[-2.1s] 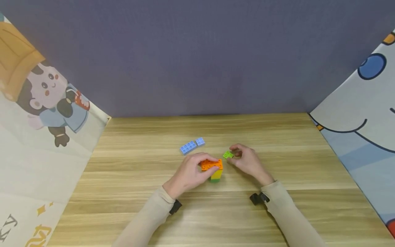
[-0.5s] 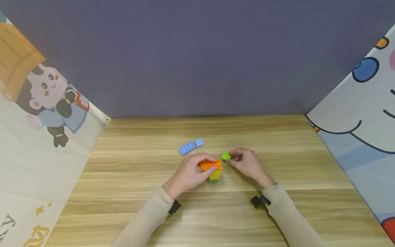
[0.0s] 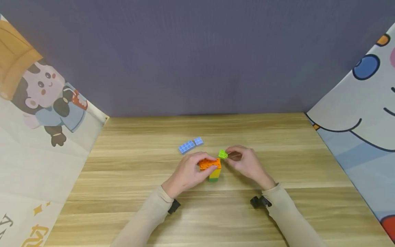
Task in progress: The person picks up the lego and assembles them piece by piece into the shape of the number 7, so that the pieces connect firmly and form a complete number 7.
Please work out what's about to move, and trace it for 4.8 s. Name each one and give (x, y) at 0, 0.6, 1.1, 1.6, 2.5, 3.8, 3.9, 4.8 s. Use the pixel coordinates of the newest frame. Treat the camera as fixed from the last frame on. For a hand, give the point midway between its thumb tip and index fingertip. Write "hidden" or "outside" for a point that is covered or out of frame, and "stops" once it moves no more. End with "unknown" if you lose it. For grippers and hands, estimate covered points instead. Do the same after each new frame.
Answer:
lime green square brick: (223, 154) (222, 152) (221, 151) (220, 152) (214, 157) (205, 159) (203, 159) (192, 160)
left hand: (219, 166) (218, 166) (218, 166) (218, 166) (216, 161) (207, 161) (205, 161) (194, 162)
right hand: (227, 158) (227, 155) (226, 154) (225, 155) (219, 161) (213, 164) stops

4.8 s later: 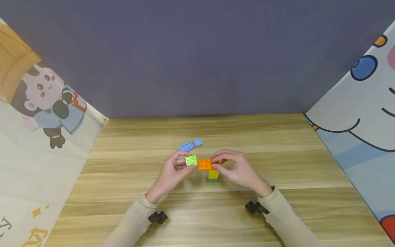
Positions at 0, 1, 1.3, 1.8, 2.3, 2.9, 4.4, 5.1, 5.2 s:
left hand: (194, 163) (201, 168) (202, 168) stops
right hand: (213, 167) (214, 167) (214, 167) (214, 167) (214, 162) (213, 157) (196, 150) (191, 147) (191, 147)

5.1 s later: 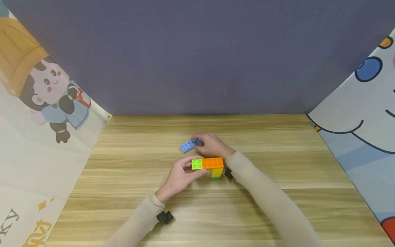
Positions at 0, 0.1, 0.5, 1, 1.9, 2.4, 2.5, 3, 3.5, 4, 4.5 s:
long light blue brick: (188, 146) (188, 146) (188, 146) (187, 147) (184, 145) (187, 146) (188, 145) (191, 143) (195, 144) (199, 145) (201, 149)
right hand: (193, 145) (194, 145) (191, 144) (191, 146) (189, 145) (190, 145) (191, 143) (196, 143) (200, 142) (204, 145) (208, 149)

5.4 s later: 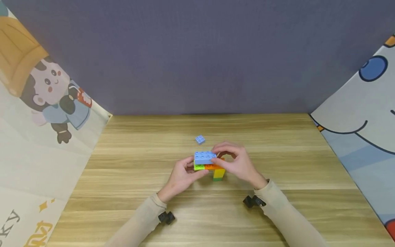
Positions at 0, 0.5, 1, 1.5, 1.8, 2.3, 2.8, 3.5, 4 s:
right hand: (214, 159) (213, 163) (212, 164) stops

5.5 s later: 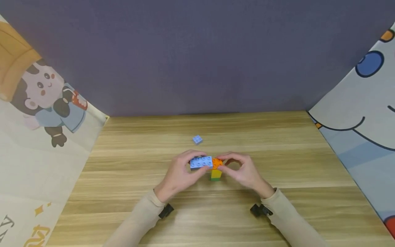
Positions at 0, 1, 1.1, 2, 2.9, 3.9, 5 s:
right hand: (220, 166) (219, 158) (219, 156) (207, 145) (201, 140) (197, 139) (198, 141)

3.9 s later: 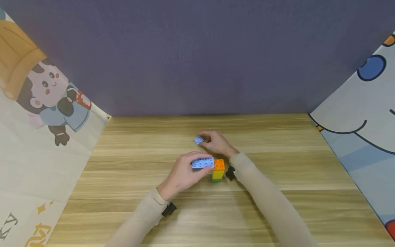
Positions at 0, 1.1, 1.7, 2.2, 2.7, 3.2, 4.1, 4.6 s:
long light blue brick: (203, 163) (203, 163) (208, 154) stops
light blue square brick: (199, 141) (197, 141) (201, 134) (203, 134) (204, 134) (206, 135) (213, 135) (218, 136)
left hand: (215, 165) (215, 164) (220, 155) stops
right hand: (199, 139) (200, 142) (202, 136) (205, 136) (205, 138) (207, 138) (214, 136) (219, 138)

